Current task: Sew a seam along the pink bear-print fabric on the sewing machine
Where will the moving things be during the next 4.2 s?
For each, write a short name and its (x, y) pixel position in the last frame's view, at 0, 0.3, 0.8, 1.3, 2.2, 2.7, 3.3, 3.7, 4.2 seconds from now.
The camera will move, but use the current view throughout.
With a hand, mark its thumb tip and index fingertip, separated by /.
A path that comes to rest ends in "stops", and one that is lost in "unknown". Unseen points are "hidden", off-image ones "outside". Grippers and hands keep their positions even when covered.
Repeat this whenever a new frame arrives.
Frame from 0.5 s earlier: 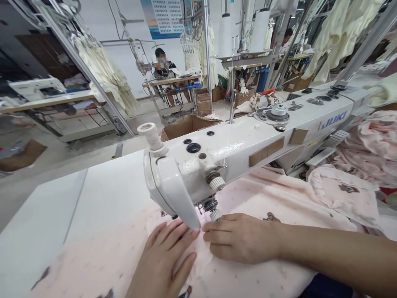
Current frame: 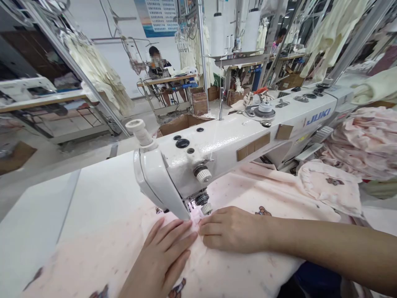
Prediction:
pink bear-print fabric panel with pocket: (198, 252) (201, 248) (201, 243) (201, 242) (206, 244) (208, 241) (205, 247) (207, 249) (210, 262)
left hand: (183, 250)/(197, 235) (184, 248)/(198, 232) (179, 240)/(187, 225) (171, 243)/(181, 227) (187, 242)/(190, 225) (189, 237)/(186, 219) (147, 259)/(149, 232) (167, 289)/(163, 248) (198, 287)/(196, 237)
right hand: (207, 242)/(208, 242) (206, 241)/(207, 241) (202, 222)/(203, 227) (201, 217)/(202, 222) (205, 214)/(200, 213) (212, 216)/(203, 212) (227, 231)/(213, 210) (262, 224)/(244, 198) (214, 251)/(205, 246)

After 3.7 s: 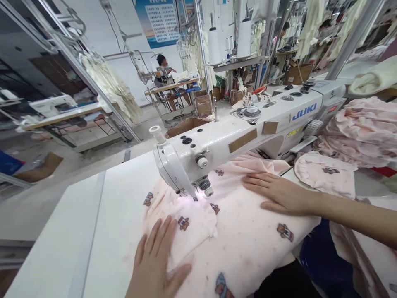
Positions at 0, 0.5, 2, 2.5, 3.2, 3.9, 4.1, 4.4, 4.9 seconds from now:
pink bear-print fabric panel with pocket: (211, 228) (213, 236) (216, 235) (215, 234) (198, 233) (204, 220) stops
left hand: (181, 257)/(176, 225) (205, 256)/(202, 218) (208, 227)/(207, 231) (203, 233)/(207, 231) (237, 274)/(246, 260) (197, 226)/(201, 213) (197, 226)/(201, 212) (194, 218)/(197, 209) (190, 215)/(195, 209)
right hand: (258, 208)/(243, 188) (216, 226)/(209, 224) (213, 222)/(214, 225) (210, 230)/(209, 228) (209, 233)/(212, 237) (206, 235)/(206, 237) (207, 233)/(206, 235) (204, 222)/(200, 224) (202, 211)/(200, 214)

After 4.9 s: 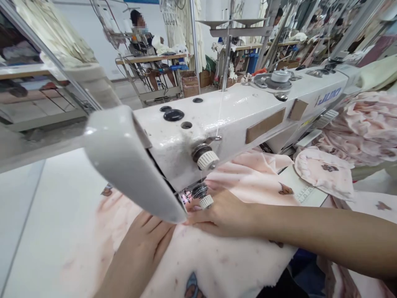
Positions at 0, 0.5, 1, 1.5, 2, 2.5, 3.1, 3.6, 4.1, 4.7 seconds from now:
pink bear-print fabric panel with pocket: (192, 232) (193, 233) (193, 230) (179, 252) (185, 239) (188, 232) (202, 229) (202, 227) (192, 242) (192, 236)
left hand: (173, 230)/(181, 218) (169, 240)/(183, 228) (171, 239)/(185, 226) (99, 261)/(114, 249) (176, 240)/(185, 233) (173, 237)/(181, 225) (161, 228)/(166, 214) unknown
right hand: (192, 223)/(187, 226) (193, 220)/(190, 222) (198, 216)/(194, 221) (198, 238)/(184, 236) (201, 236)/(184, 233) (202, 227)/(187, 221) (196, 208)/(199, 211) (194, 214)/(199, 215) (213, 197)/(205, 198) (208, 214)/(199, 206)

